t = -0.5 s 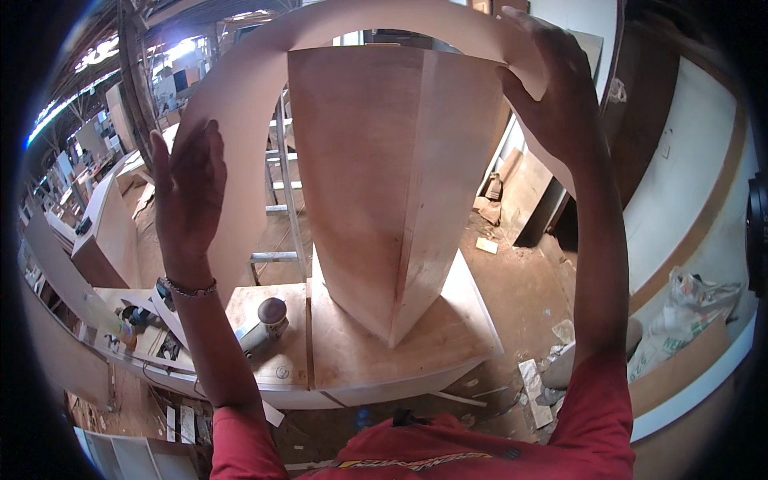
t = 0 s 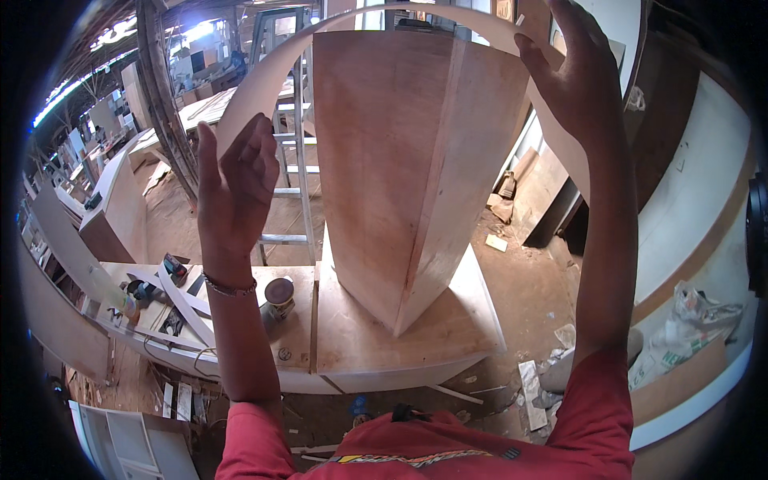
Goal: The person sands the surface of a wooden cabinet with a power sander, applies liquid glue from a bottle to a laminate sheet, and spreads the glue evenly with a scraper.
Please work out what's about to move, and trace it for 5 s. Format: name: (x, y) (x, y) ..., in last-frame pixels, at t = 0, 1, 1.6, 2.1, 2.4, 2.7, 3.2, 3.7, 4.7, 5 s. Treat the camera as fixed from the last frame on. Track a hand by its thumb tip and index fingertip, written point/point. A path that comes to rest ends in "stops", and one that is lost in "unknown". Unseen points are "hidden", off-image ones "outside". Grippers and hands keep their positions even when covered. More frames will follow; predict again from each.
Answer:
left hand: (198, 132)/(259, 114) outside/(342, 469) unknown
right hand: (529, 39)/outside (354, 454)/(322, 446) unknown

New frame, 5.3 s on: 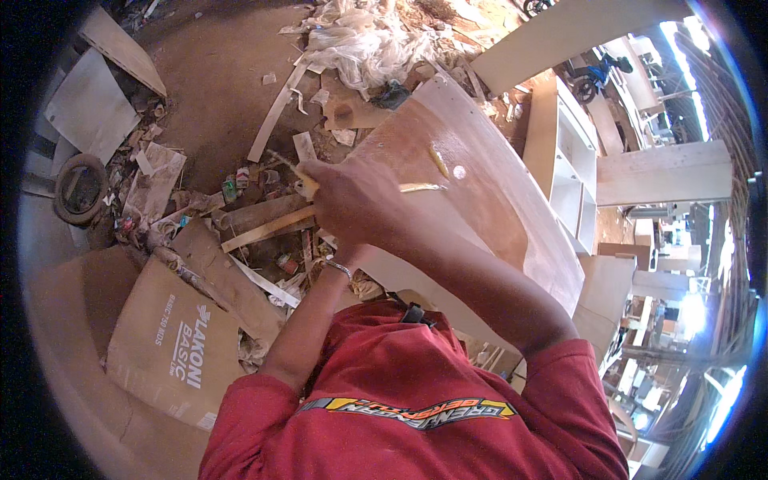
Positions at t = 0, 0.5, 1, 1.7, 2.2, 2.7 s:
white flat glue scraper: (294, 172) (347, 212) (382, 250) (492, 228) (512, 252) (496, 357)
left hand: (386, 225)/(382, 202) (380, 231)/(375, 210) (380, 231)/(375, 213) (376, 223)/(370, 205) (365, 234)/(356, 215) (497, 353)/(501, 335)
right hand: (338, 192)/(332, 177) (400, 228)/(373, 204) (427, 259)/(403, 238) (501, 253)/(489, 231) (516, 275)/(508, 258) (514, 347)/(504, 340)

